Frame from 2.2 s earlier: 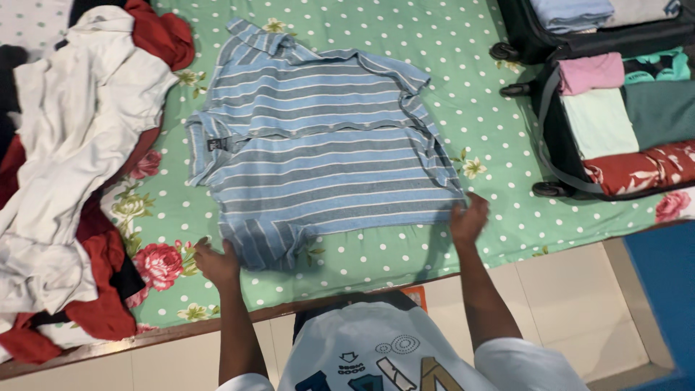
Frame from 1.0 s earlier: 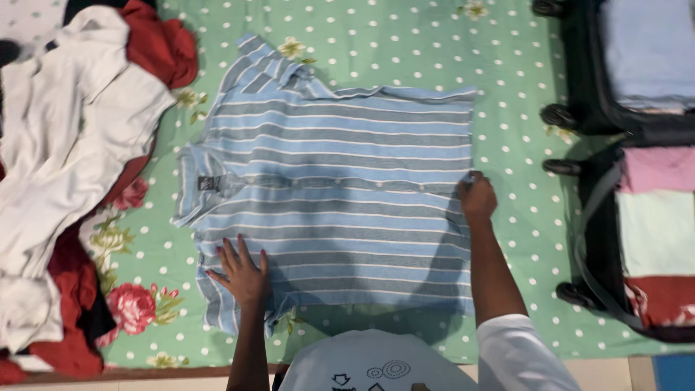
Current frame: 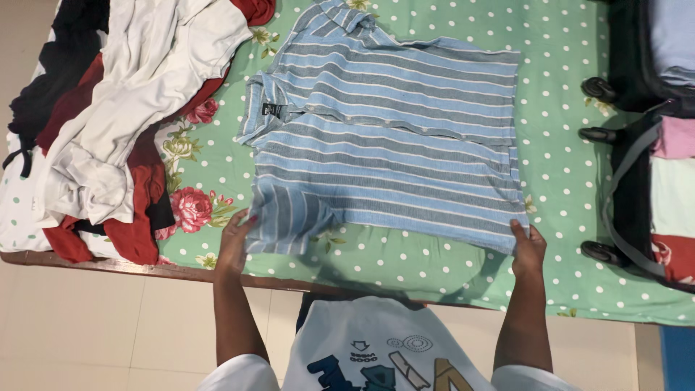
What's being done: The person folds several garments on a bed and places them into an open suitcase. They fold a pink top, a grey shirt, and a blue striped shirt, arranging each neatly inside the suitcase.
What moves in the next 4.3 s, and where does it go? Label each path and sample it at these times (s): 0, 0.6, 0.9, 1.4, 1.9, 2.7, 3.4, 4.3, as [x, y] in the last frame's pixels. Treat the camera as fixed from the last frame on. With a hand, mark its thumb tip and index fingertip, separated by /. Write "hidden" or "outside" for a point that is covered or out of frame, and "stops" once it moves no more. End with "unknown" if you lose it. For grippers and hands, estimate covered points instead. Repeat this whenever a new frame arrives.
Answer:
blue striped shirt: [386, 136] [386, 132] [385, 135] [387, 144] [387, 126] [393, 125] [381, 173] [390, 104]
left hand: [256, 221]/[254, 211] [275, 234]/[280, 229] [285, 224]/[282, 218] [271, 211]/[272, 206] [271, 146]/[255, 142] [259, 144]/[261, 136] [248, 140]/[250, 132] [268, 60]/[254, 52]
right hand: [513, 222]/[511, 221] [508, 240]/[502, 238] [490, 232]/[483, 226] [511, 235]/[514, 234] [515, 168]/[522, 173] [546, 159]/[544, 152] [539, 168]/[534, 165] [504, 118]/[515, 111]

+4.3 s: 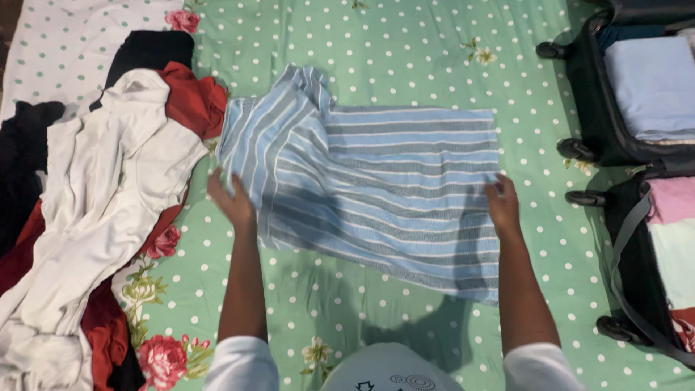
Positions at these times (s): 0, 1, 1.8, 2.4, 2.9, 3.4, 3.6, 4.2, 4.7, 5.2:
blue striped shirt: [369, 182] [368, 195] [379, 212] [379, 213] [364, 216] [378, 196] [367, 193] [359, 186] [353, 190] [360, 192]
left hand: [234, 177]/[217, 170] [239, 244]/[236, 237] [280, 341]/[280, 335] [283, 359]/[291, 346] [241, 363]/[248, 346] [246, 244]/[257, 236] [246, 201]/[261, 195] [249, 259]/[237, 242] [236, 262]/[208, 263] [242, 267]/[248, 261]
right hand: [489, 187]/[499, 175] [530, 280]/[529, 272] [544, 296]/[543, 290] [547, 317]/[543, 312] [543, 296]/[533, 296] [552, 245]/[534, 248] [531, 225]/[512, 228] [487, 239]/[491, 228] [477, 260]/[479, 246] [493, 260]/[487, 260]

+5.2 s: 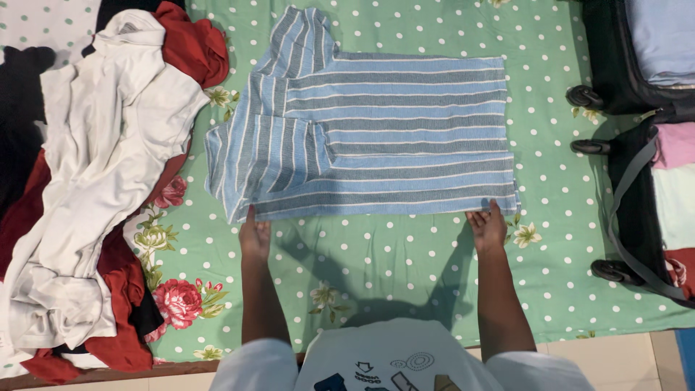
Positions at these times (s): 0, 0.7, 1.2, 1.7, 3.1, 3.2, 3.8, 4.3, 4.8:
blue striped shirt: [364, 136] [382, 169] [378, 169] [366, 185] [366, 199] [367, 204] [382, 215] [377, 221] [382, 214]
left hand: [249, 207]/[254, 203] [260, 255]/[259, 248] [244, 258]/[225, 255] [230, 185]/[228, 181] [239, 153]/[245, 154] [239, 170]/[245, 171] [290, 273]/[286, 270] [290, 293]/[286, 281] [290, 223]/[280, 211]
right hand: [494, 202]/[488, 203] [545, 225]/[540, 217] [538, 231]/[554, 229] [517, 163]/[521, 156] [500, 149]/[513, 144] [501, 155]/[514, 150] [520, 219]/[530, 214] [523, 202]/[533, 197] [535, 229]/[546, 219]

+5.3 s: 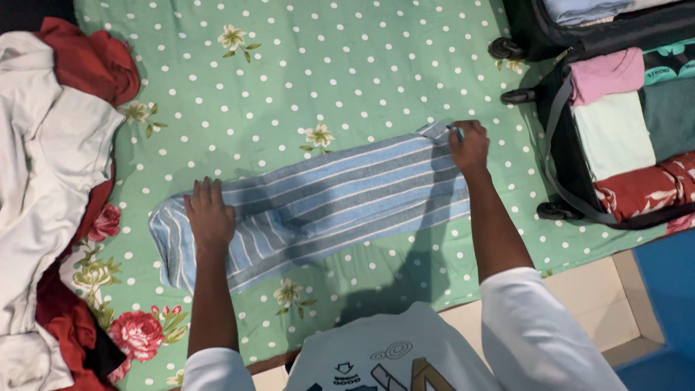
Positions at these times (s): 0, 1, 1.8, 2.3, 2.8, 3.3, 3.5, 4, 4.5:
blue striped shirt: [317, 204] [338, 200] [338, 189] [316, 180] [316, 180] [316, 180] [316, 180] [314, 176] [321, 174]
left hand: [228, 206]/[216, 181] [194, 247]/[168, 272] [192, 225]/[183, 213] [189, 218]/[146, 213] [258, 208]/[257, 182] [237, 219]/[247, 189] [268, 224]/[257, 190] [308, 219]/[285, 191] [312, 221]/[288, 196]
right hand: [452, 131]/[455, 124] [463, 149]/[469, 153] [482, 138]/[479, 129] [464, 149]/[476, 126] [438, 178]/[427, 147] [439, 185]/[431, 157] [437, 185]/[434, 156] [457, 141]/[467, 144] [461, 147]/[458, 142]

